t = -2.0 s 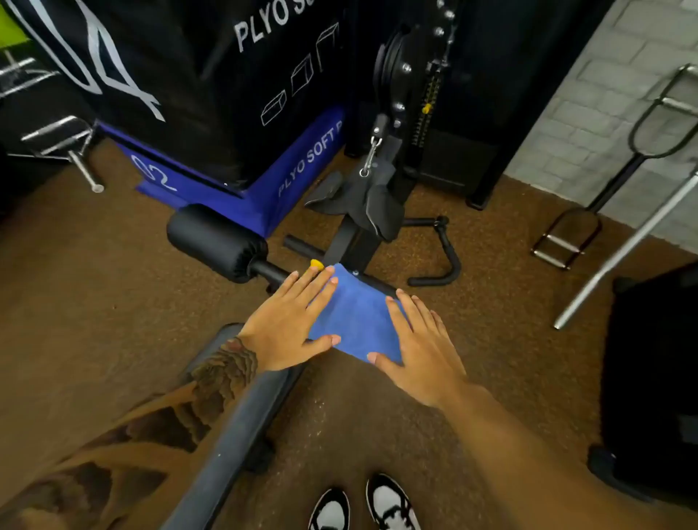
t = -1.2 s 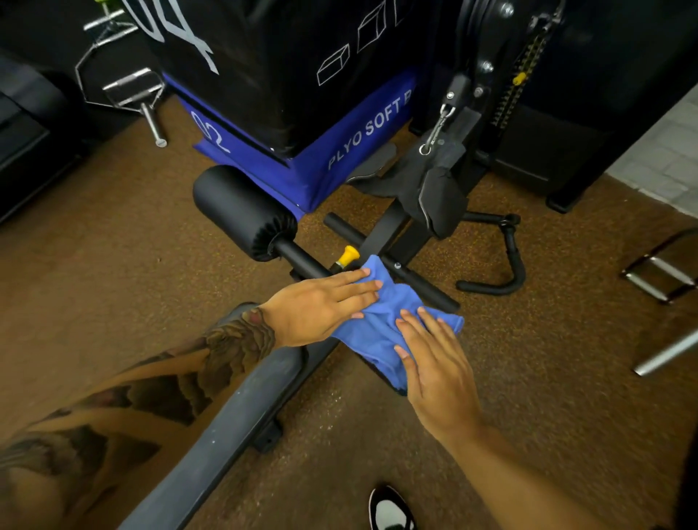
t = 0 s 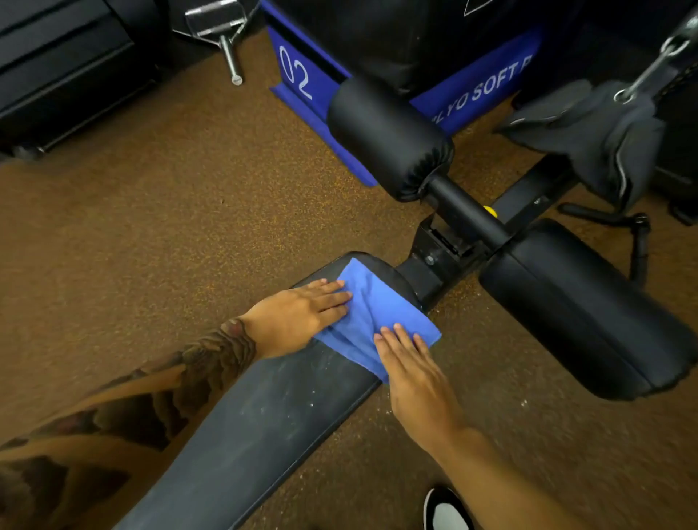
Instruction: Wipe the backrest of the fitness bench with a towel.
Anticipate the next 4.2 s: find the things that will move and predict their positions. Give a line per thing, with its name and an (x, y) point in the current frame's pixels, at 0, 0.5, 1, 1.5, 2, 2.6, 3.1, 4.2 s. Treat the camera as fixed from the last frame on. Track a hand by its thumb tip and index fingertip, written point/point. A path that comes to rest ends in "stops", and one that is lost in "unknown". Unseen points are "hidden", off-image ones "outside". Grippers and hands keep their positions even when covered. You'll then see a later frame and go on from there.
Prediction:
blue microfiber towel: (374, 318) (377, 311) (366, 311) (360, 331) (364, 322) (367, 323) (376, 310) (361, 314)
left hand: (314, 319)/(334, 310) (322, 318)/(358, 292) (339, 358)/(324, 320) (353, 420)/(311, 386) (352, 412)/(310, 390) (351, 413)/(308, 390) (350, 414)/(309, 390) (333, 403)/(290, 386)
right hand: (396, 377)/(381, 338) (379, 362)/(376, 326) (368, 371)/(367, 322) (376, 382)/(364, 326) (363, 370)/(349, 320) (372, 359)/(358, 318) (374, 333)/(364, 300) (346, 334)/(328, 297)

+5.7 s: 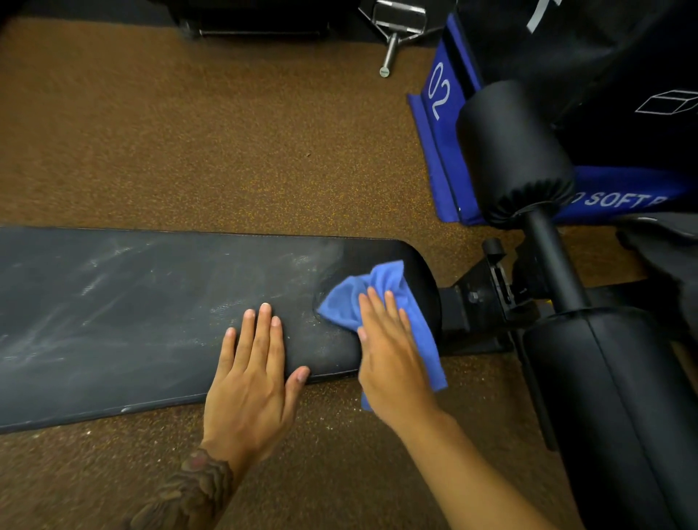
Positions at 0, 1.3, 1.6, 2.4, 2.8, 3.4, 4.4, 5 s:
blue microfiber towel: (385, 317) (366, 304) (393, 267) (367, 270) (403, 300) (388, 294) (341, 348) (303, 319)
left hand: (300, 363)/(271, 322) (299, 363)/(270, 323) (301, 363)/(271, 321) (301, 363)/(272, 323) (301, 362)/(271, 321) (300, 363)/(270, 322) (300, 362)/(269, 322) (279, 378)/(271, 325)
right hand: (365, 328)/(363, 291) (355, 316)/(349, 275) (380, 257)/(382, 234) (350, 272)/(352, 237) (388, 299)/(393, 268) (373, 299)/(376, 259) (322, 380)/(323, 335) (273, 324)/(276, 288)

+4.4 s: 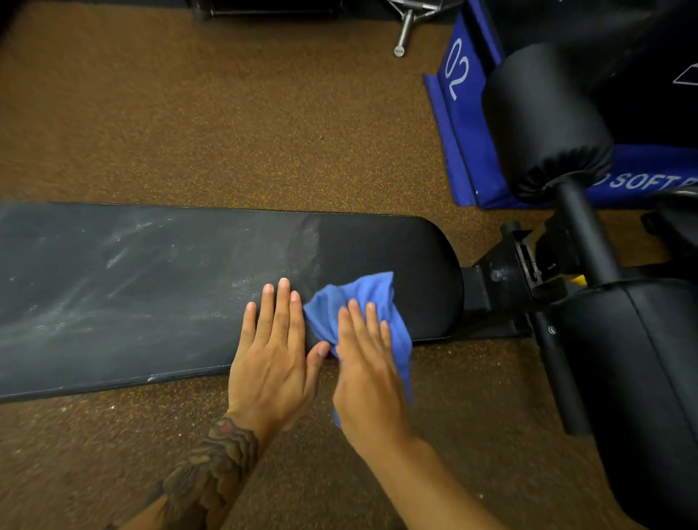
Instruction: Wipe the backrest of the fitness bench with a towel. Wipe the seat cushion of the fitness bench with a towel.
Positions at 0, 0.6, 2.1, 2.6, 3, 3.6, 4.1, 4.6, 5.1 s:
blue microfiber towel: (362, 322) (324, 293) (316, 230) (317, 253) (286, 233) (388, 226) (337, 243) (327, 263) (311, 234)
left hand: (321, 335)/(289, 296) (300, 351)/(292, 299) (350, 256)/(336, 215) (349, 284)/(341, 259) (321, 249)/(308, 228) (389, 255)/(386, 221) (371, 277)/(359, 234) (345, 302)/(338, 275) (324, 246)/(322, 216)
right hand: (343, 354)/(343, 310) (294, 297)/(297, 263) (346, 399)/(380, 342) (345, 403)/(380, 341) (347, 402)/(380, 341) (346, 401)/(380, 340) stops

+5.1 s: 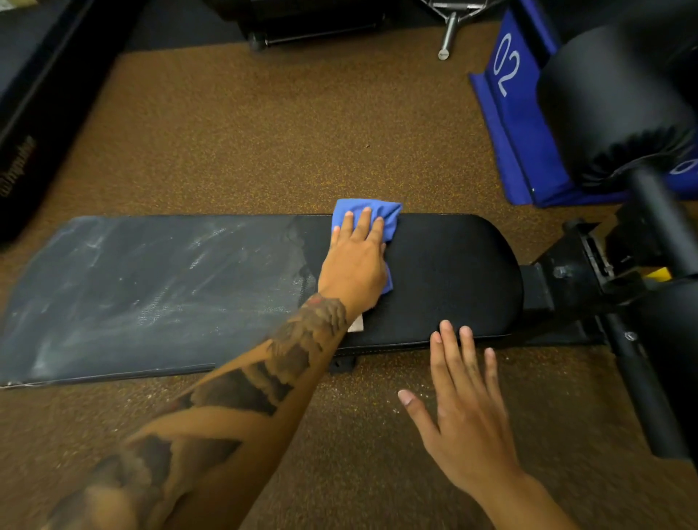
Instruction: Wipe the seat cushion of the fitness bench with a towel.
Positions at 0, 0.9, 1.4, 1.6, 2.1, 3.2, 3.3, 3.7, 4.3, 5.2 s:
blue microfiber towel: (364, 235) (352, 275) (356, 264) (371, 284) (361, 279) (341, 301) (338, 301) (334, 314) (341, 311) (316, 252)
left hand: (377, 246)/(375, 218) (374, 288)/(362, 258) (377, 282)/(369, 254) (397, 300)/(386, 276) (380, 302)/(373, 272) (382, 337)/(361, 292) (376, 337)/(359, 288) (258, 355)/(250, 315) (222, 356)/(219, 321) (225, 358)/(224, 322)
right hand: (402, 390)/(435, 335) (403, 395)/(436, 336) (404, 394)/(437, 335) (401, 393)/(435, 334) (404, 392)/(436, 336) (397, 388)/(431, 334) (389, 380)/(419, 327) (301, 345)/(323, 294) (320, 318)/(324, 283) (312, 250)/(305, 214)

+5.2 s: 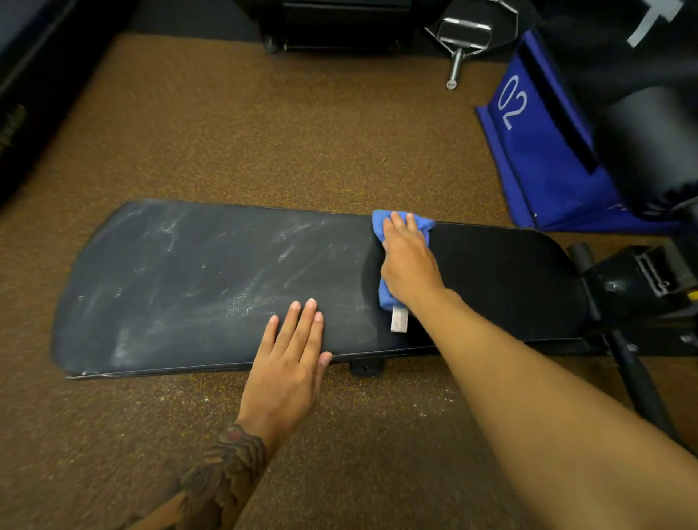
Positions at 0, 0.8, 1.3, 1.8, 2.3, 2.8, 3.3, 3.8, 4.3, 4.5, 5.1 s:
blue microfiber towel: (400, 254) (392, 259) (401, 246) (422, 270) (404, 306) (391, 287) (400, 287) (403, 284) (423, 280) (390, 236) (387, 338)
right hand: (397, 252)/(391, 217) (389, 263)/(383, 230) (399, 237)/(390, 207) (424, 271)/(412, 236) (409, 317)/(392, 279) (397, 296)/(381, 252) (402, 300)/(387, 256) (403, 300)/(389, 259) (428, 291)/(414, 254) (390, 232)/(380, 203) (394, 361)/(373, 312)

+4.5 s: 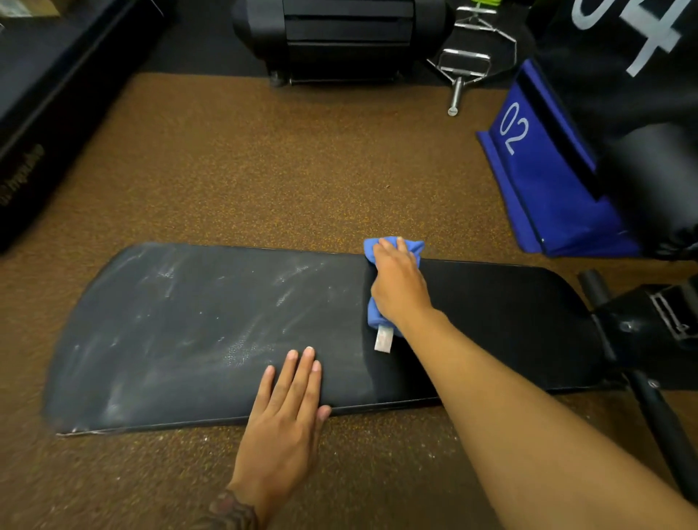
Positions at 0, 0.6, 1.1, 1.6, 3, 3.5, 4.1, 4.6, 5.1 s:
blue microfiber towel: (390, 276) (389, 388) (351, 398) (354, 303) (350, 304) (357, 307) (356, 357) (340, 359) (336, 365)
left hand: (323, 401)/(312, 363) (322, 402)/(313, 363) (321, 401)/(313, 365) (320, 405)/(312, 363) (321, 402)/(312, 364) (321, 404)/(311, 363) (320, 406)/(312, 364) (250, 390)/(237, 344) (238, 388)/(220, 345)
right hand: (390, 273)/(380, 242) (397, 414)/(374, 361) (335, 425)/(327, 372) (351, 301)/(343, 258) (357, 311)/(334, 276) (363, 311)/(344, 271) (358, 369)/(342, 325) (347, 366)/(330, 322) (337, 374)/(320, 329)

